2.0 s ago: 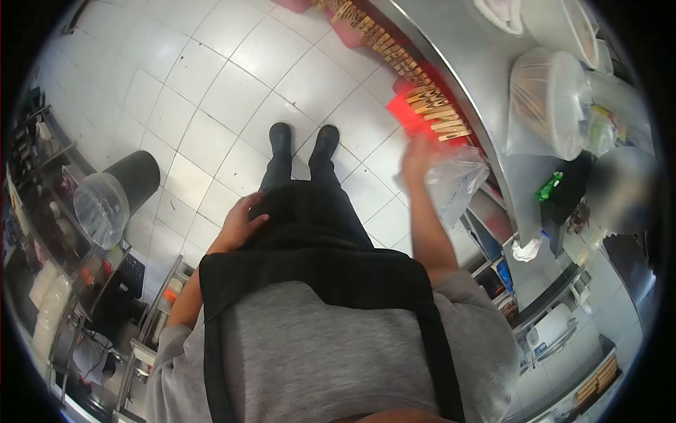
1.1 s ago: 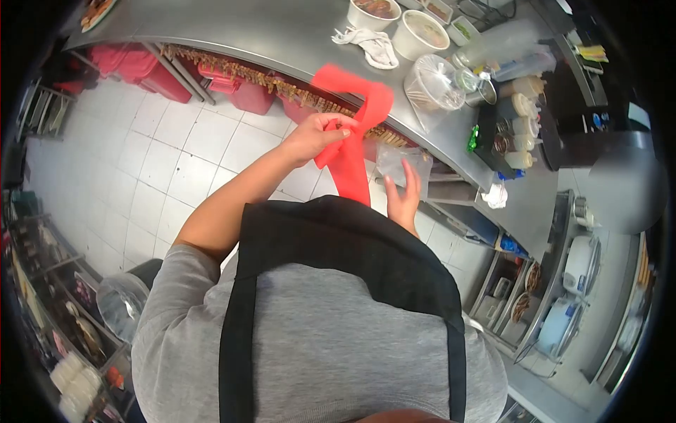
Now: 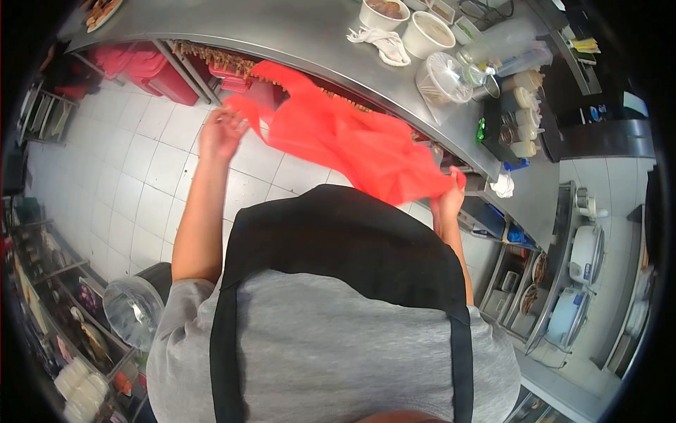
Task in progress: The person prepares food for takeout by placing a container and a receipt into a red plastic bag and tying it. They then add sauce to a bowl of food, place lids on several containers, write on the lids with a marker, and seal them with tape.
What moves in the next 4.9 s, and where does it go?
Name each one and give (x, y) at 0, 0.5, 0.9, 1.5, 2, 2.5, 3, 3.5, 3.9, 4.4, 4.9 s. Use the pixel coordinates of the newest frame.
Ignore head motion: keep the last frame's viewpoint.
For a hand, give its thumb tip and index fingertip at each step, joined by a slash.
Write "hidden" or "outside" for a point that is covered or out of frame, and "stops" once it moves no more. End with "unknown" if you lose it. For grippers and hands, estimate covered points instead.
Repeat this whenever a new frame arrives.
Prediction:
red carrier bag: (343, 137) (319, 222) (268, 257) (293, 247) (312, 185) (312, 185) (309, 181) (329, 174) (340, 116) (345, 96) (330, 56)
red carrier bag: hidden (361, 200) (367, 140) hidden hidden hidden hidden hidden hidden hidden hidden
left hand: (221, 108)/(226, 108) (326, 234)/(319, 235) (279, 234)/(276, 238) (298, 228)/(298, 228) (320, 241)/(310, 225) (305, 243)/(293, 225) (299, 242)/(287, 222) (299, 156)/(309, 155) (353, 98)/(363, 102) (341, 69)/(345, 70) (339, 18)/(347, 24)
right hand: (452, 173)/(450, 165) (369, 242)/(367, 225) (381, 134)/(381, 133) (391, 144)/(396, 146) (372, 163)/(383, 151) (334, 186)/(335, 190) (324, 176)/(326, 181) (360, 167)/(364, 150) (391, 135)/(390, 117) (395, 70)/(400, 74) (354, 25)/(354, 13)

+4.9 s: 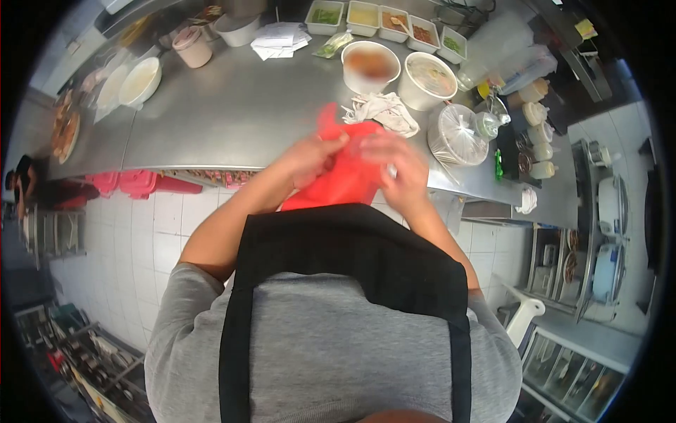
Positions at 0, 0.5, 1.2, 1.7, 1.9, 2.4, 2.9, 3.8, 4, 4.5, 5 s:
red carrier bag: (340, 171) (373, 136) (358, 148) (360, 136) (353, 120) (347, 124) (345, 124) (341, 125) (345, 123) (298, 144) (310, 150)
food container wrapped in clear plastic: (457, 135) (457, 135) (457, 135) (457, 135) (457, 135) (457, 135) (454, 136) (464, 138) (452, 126) (333, 135) (303, 124)
small clear bag of condiment cups: (487, 125) (487, 125) (487, 125) (487, 125) (490, 122) (488, 162) hidden hidden hidden (476, 154) (476, 154)
left hand: (338, 133)/(347, 132) (400, 128)/(393, 110) (309, 108)/(303, 94) (291, 128)/(318, 116) (292, 143)/(296, 103) (307, 161)/(293, 98) (311, 164)/(288, 103) (307, 163)/(284, 105) (316, 159)/(295, 105) (305, 161)/(276, 113) (291, 166)/(264, 118)
right hand: (367, 162)/(364, 152) (395, 119)/(405, 91) (421, 178)/(407, 155) (422, 146)/(417, 132) (484, 112)/(497, 93) (487, 167)/(495, 146) (457, 125)/(463, 121) (482, 119)/(484, 133) (473, 92)/(480, 114) (339, 118)/(356, 129) (298, 102)/(311, 107)

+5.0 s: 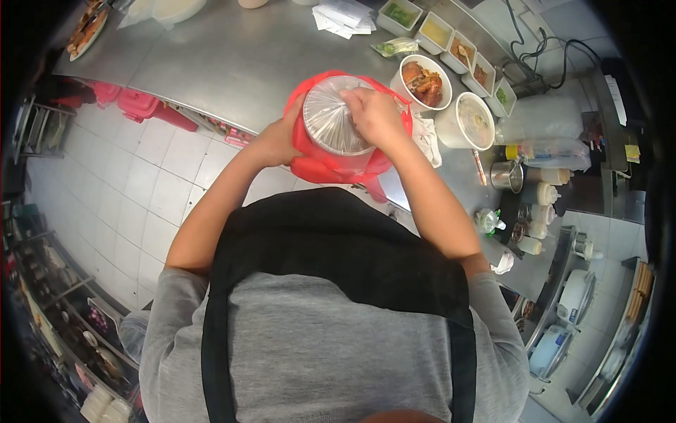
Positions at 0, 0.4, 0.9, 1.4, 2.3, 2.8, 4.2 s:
red carrier bag: (336, 148) (355, 122) (390, 115) (348, 107) (351, 118) stops
small clear bag of condiment cups: (487, 221) (487, 221) (486, 223) (445, 111) (375, 117) stops
white paper receipt: hidden hidden hidden hidden hidden (459, 39) (498, 271)
left hand: (310, 156)/(300, 93) (283, 122)/(275, 78) (318, 141)/(318, 72) (318, 106)/(313, 95) (160, 142)/(143, 116) (237, 103)/outside (492, 267)/(492, 252)
right hand: (345, 95)/(355, 104) (431, 99)/(439, 87) (490, 220)/(503, 211) (429, 138)/(445, 91) unknown

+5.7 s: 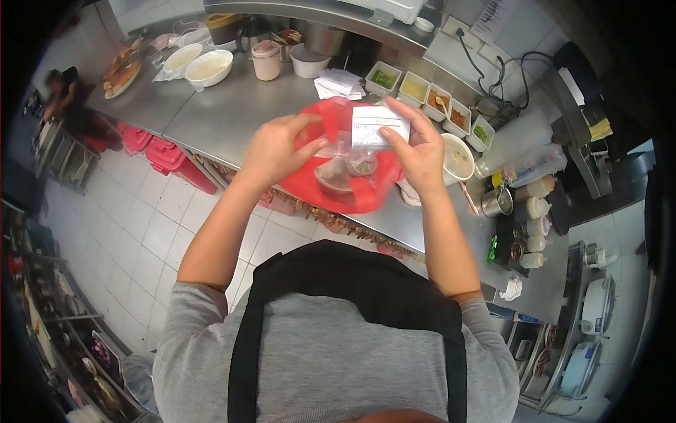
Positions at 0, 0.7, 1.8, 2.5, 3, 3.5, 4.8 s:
red carrier bag: (338, 169) (352, 160) (354, 154) (428, 180) (424, 221) (422, 235) (401, 226)
food container wrapped in clear plastic: (340, 173) (340, 173) hidden hidden (427, 220) (417, 232) hidden
small clear bag of condiment cups: (361, 163) (361, 163) (361, 163) hidden hidden (427, 238) hidden
white paper receipt: (379, 127) (361, 174) (373, 176) (408, 211) (429, 233) (420, 239) (418, 234)
left hand: (320, 145)/(319, 122) (297, 144)/(297, 138) (350, 100)/(349, 94) (417, 160)/(418, 128) (387, 186)/(394, 175) (379, 227)/(389, 212) (369, 231)/(375, 226)
right hand: (384, 129)/(387, 105) (358, 188)/(362, 163) (396, 113)/(399, 91) (496, 120)/(489, 92) (511, 255)/(516, 229) (488, 265)/(497, 239) (437, 247)/(449, 244)

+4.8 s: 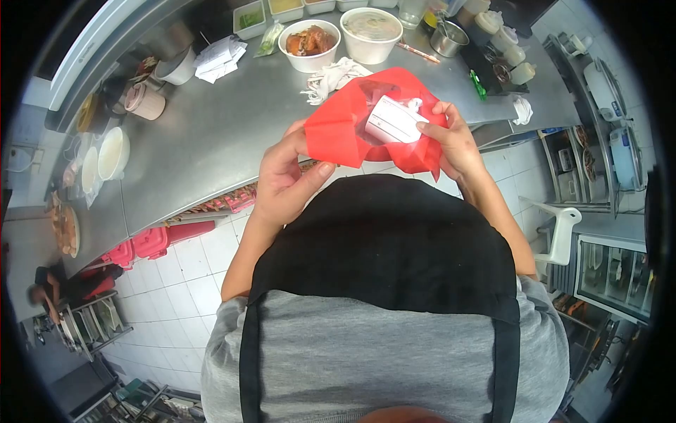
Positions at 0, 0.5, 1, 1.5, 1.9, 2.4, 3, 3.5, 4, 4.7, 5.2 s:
red carrier bag: (372, 125) (383, 108) (614, 85) (572, 51) (530, 8) (523, 7) stops
white paper bowl of roast chicken: (309, 44) (309, 44) (309, 44) (309, 44) (309, 44) (309, 44) (289, 56) (318, 59) (433, 76) (438, 68) (438, 68)
squeeze bottle of dark sauce: (486, 24) (486, 24) (486, 24) (486, 24) (486, 24) (486, 24) (486, 24) (486, 24) (486, 24) (485, 23) (540, 7)
left hand: (330, 166)/(332, 156) (437, 110)/(422, 67) (266, 73)/(260, 67) (445, 36)/(438, 26) (480, 44)/(468, 15) (444, 65)/(423, 63) (272, 59)/(259, 73) (281, 52)/(274, 62) (411, 72)/(406, 76) (414, 93)/(400, 75) (416, 93)/(399, 73)
right hand: (421, 121)/(431, 109) (426, 38)/(403, 26) unknown

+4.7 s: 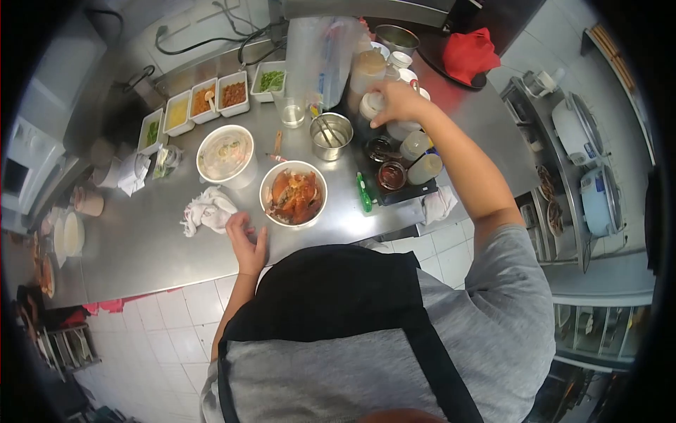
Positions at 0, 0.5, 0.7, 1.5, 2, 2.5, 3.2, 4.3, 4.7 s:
squeeze bottle of dark sauce: (372, 108) (424, 70) (392, 128) (315, 185) (332, 201) (351, 183) (367, 107) (349, 123) (349, 123)
small squeeze bottle of amber sauce: (414, 146) (414, 146) hidden hidden hidden hidden hidden (423, 117) (354, 157)
left hand: (263, 229)/(245, 214) (264, 230)/(242, 213) (263, 230)/(242, 213) (259, 232)/(239, 214) (259, 233)/(239, 215) (260, 232)/(240, 213) (262, 233)/(243, 213) (279, 243)/(268, 225) (296, 231)/(293, 227)
right hand: (377, 125)/(371, 90) (425, 65)/(459, 23) (383, 121)/(413, 75) (330, 211)/(305, 171) (347, 220)/(323, 182) (332, 166)/(350, 112) (351, 109)/(372, 89) (406, 117)/(404, 81) (363, 176)/(339, 152)

